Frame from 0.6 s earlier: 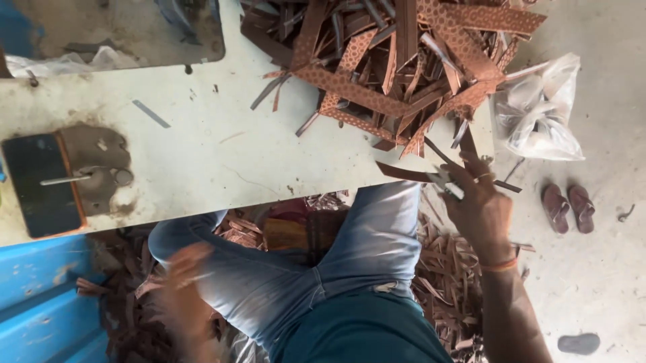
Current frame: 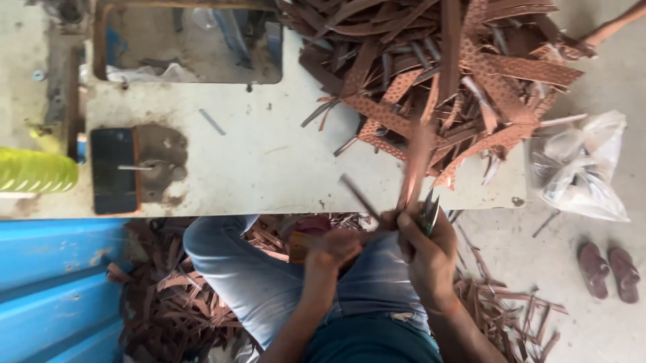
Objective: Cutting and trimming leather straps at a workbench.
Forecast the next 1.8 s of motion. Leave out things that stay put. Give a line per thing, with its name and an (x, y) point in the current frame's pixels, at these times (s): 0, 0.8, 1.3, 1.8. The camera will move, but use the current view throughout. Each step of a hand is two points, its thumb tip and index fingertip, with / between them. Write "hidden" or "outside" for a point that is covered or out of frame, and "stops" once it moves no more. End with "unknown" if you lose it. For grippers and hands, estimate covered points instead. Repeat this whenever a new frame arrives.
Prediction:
metal thread snips: (429, 214) (395, 220) (329, 180) (342, 192)
brown V-shaped leather strap: (412, 187) (281, 180) (292, 180) (303, 179)
left hand: (336, 250)/(348, 234) (268, 165)/(267, 157) (297, 190)/(286, 180) (302, 181)/(301, 180)
right hand: (399, 221)/(396, 216) (380, 221)/(370, 223) (330, 186)/(330, 170) (324, 191)/(335, 176)

